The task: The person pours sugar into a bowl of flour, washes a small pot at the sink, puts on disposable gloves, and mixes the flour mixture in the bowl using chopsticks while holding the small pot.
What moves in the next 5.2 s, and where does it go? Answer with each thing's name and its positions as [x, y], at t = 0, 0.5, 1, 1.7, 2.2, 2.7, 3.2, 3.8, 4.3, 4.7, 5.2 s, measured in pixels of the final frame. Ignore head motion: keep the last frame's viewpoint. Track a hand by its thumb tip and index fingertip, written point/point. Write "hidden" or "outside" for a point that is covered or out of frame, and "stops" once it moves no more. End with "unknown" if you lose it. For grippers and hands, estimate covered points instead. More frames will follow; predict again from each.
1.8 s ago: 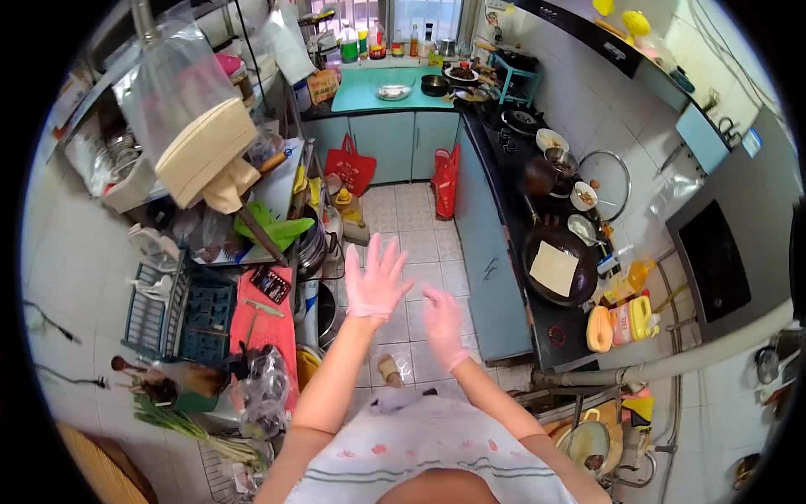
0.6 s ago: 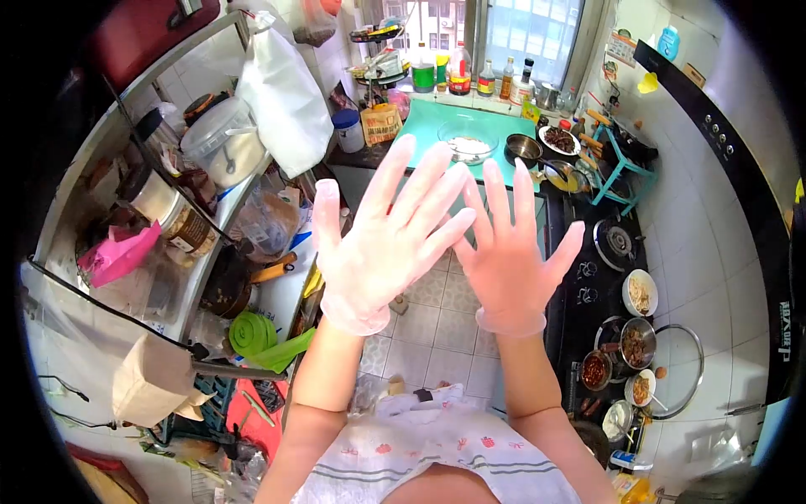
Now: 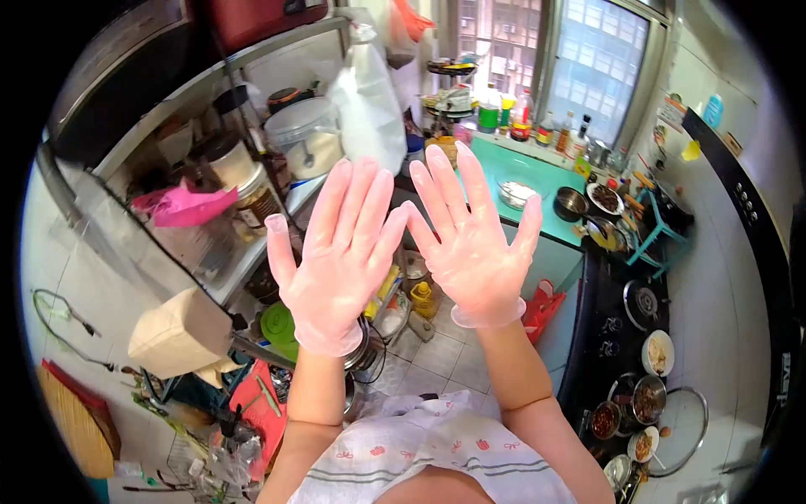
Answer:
left hand: [270, 220]/[346, 165] [322, 249]/[299, 190] [354, 220]/[349, 193] [391, 253]/[390, 251] [428, 233]/[420, 208] [530, 306]/[526, 299] [539, 244]/[526, 248] [514, 171]/[511, 177] [543, 161]/[538, 164] [528, 159]/[524, 161] [486, 159]/[486, 162]
right hand: [542, 196]/[464, 150] [341, 249]/[346, 157] [383, 215]/[382, 169] [426, 238]/[445, 229] [453, 254]/[459, 243] [541, 246]/[516, 247] [541, 240]/[533, 248] [550, 165]/[536, 164] [536, 146]/[524, 149] [505, 151]/[506, 153] [475, 159]/[470, 154]

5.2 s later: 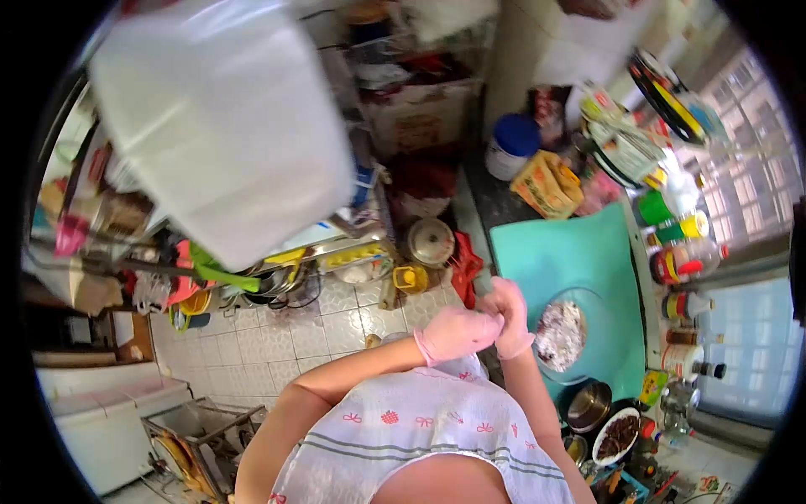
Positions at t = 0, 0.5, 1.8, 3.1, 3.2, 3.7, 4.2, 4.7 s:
wooden chopstick: hidden hidden [154, 243] [153, 257] [149, 285] [120, 326] [110, 319] [112, 287]
left hand: [495, 330]/[487, 334] [269, 346]/[272, 346] [157, 359]/[167, 365] [146, 348]/[151, 350] [139, 335]/[145, 335] [115, 321]/[121, 314] [100, 305]/[106, 308] [89, 234]/[92, 227]
right hand: [492, 303]/[498, 285] [264, 300]/[278, 320] [165, 265]/[167, 269] [163, 282]/[164, 282] [163, 308]/[164, 309] [148, 349]/[150, 345] [134, 332]/[137, 333] [123, 296]/[125, 297]

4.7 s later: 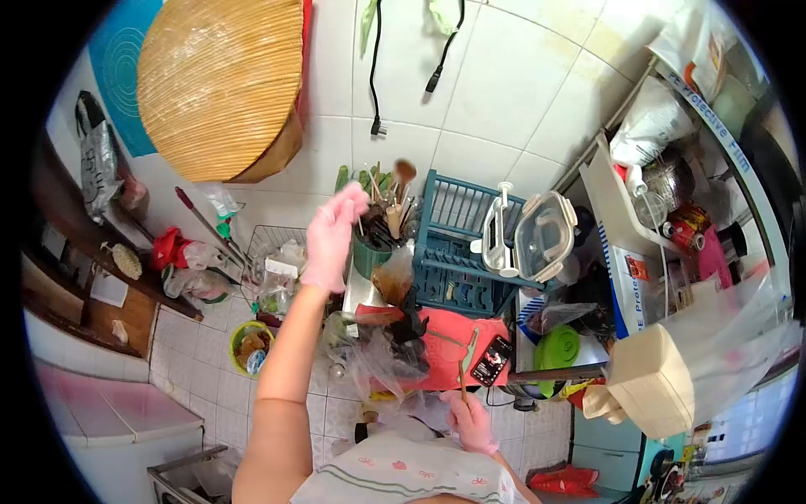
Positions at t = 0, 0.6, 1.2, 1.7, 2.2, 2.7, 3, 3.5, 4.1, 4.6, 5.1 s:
wooden chopstick: [463, 384] [433, 363] [438, 373] [584, 458] outside [683, 490] [699, 456] [690, 432] [696, 428] stops
wooden chopstick: hidden [384, 171] [380, 127] [575, 436] outside [670, 493] [689, 459] [683, 434] stops
left hand: [350, 200]/[357, 190] [383, 159]/[391, 155] [377, 101]/[385, 101] [583, 440]/[590, 432] [670, 469]/[666, 475] [685, 459]/[678, 468] [697, 430]/[692, 438] [670, 417]/[667, 408] stops
right hand: [454, 399]/[445, 400] [432, 390]/[425, 389] [433, 394]/[424, 391] [553, 453]/[544, 436] outside [674, 496]/[672, 489] [693, 460]/[691, 457] [684, 429]/[682, 429] stops

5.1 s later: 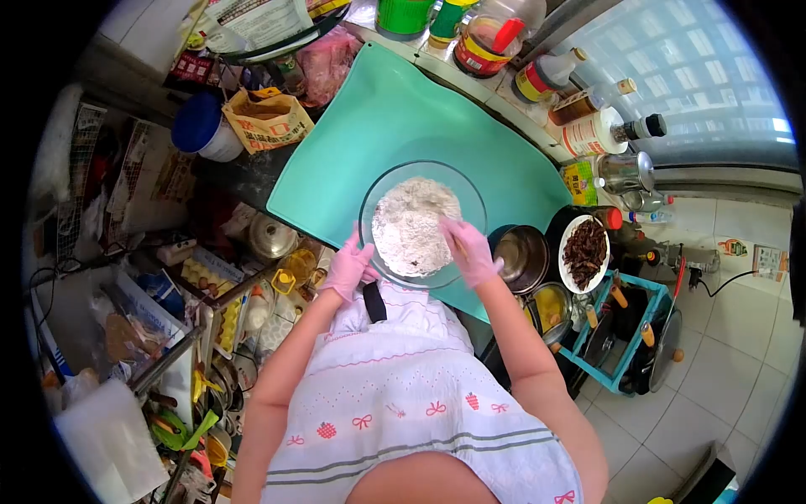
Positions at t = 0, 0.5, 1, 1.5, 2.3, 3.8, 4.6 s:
wooden chopstick: [453, 239] [450, 247] [443, 254] [440, 258] [434, 252] [435, 236] [443, 268]
wooden chopstick: [456, 238] [452, 246] [446, 254] [442, 258] [436, 250] [438, 235] [445, 266]
right hand: [445, 232]/[443, 221] [447, 247]/[441, 231] [441, 261]/[436, 246] [431, 264]/[428, 255] [431, 248]/[427, 234] [427, 228]/[425, 217] [424, 265]/[419, 257]

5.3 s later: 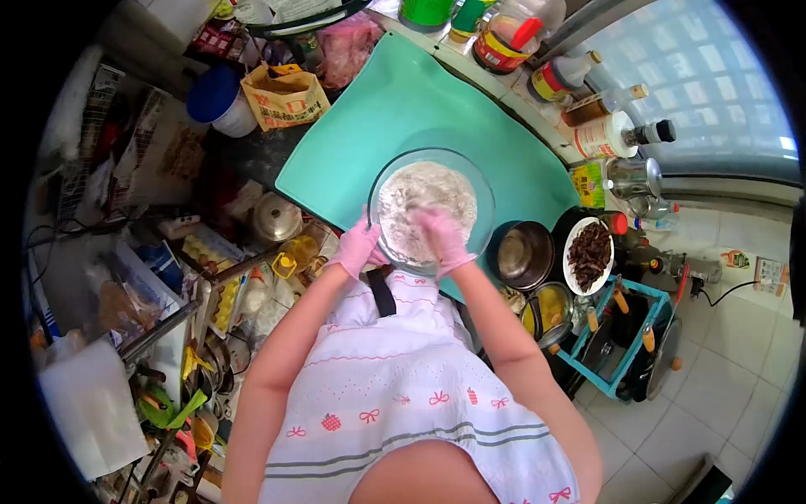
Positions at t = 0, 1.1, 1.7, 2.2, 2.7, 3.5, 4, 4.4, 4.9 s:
wooden chopstick: [424, 234] [422, 241] [447, 227] [467, 238] [456, 257] [431, 248] [451, 237] [471, 215] [494, 229]
wooden chopstick: [427, 233] [425, 239] [448, 224] [469, 236] [457, 254] [432, 245] [454, 236] [474, 214] [496, 226]
right hand: [430, 219]/[425, 213] [415, 236]/[414, 229] [433, 203]/[424, 199] [458, 241]/[454, 237] [425, 244]/[417, 242] [417, 240]/[409, 235] [444, 227]/[441, 218] [469, 205]/[463, 192] [468, 215]/[463, 207]

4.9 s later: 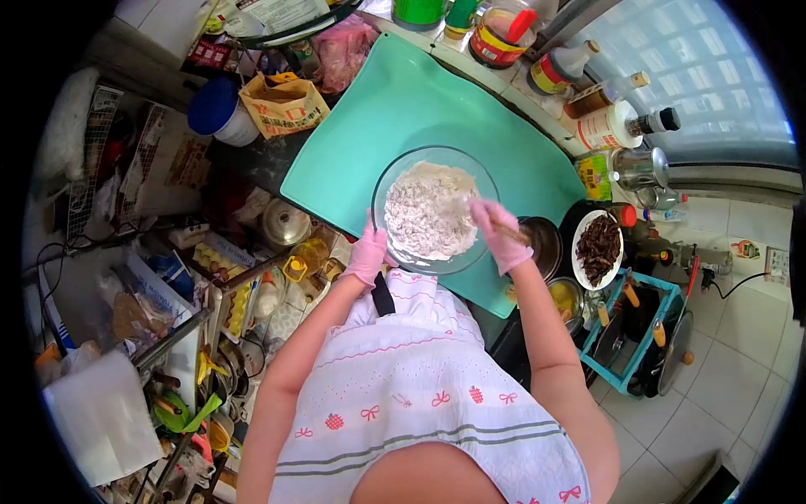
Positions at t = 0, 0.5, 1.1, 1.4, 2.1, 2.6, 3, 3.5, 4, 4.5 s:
wooden chopstick: [499, 227] [480, 234] [418, 254] [419, 244] [462, 256] [453, 255] [456, 236] [460, 241] [410, 248] [400, 248]
wooden chopstick: [500, 224] [481, 232] [420, 253] [422, 243] [464, 255] [456, 254] [459, 235] [462, 241] [412, 250] [402, 250]
left hand: [383, 231]/[369, 209] [386, 229]/[375, 211] [383, 226]/[384, 233] [428, 237]/[417, 253] [383, 214]/[384, 232] [383, 215]/[385, 236] [383, 212]/[378, 226] [387, 222]/[373, 225] [401, 268]/[401, 263] [388, 271]/[392, 246]
right hand: [472, 214]/[466, 206] [457, 227]/[450, 223] [412, 241]/[411, 235] [408, 236]/[409, 230] [452, 243]/[451, 238] [447, 246]/[443, 237] [449, 220]/[442, 209] [448, 226]/[447, 219] [479, 263]/[487, 244] [525, 307]/[530, 312]

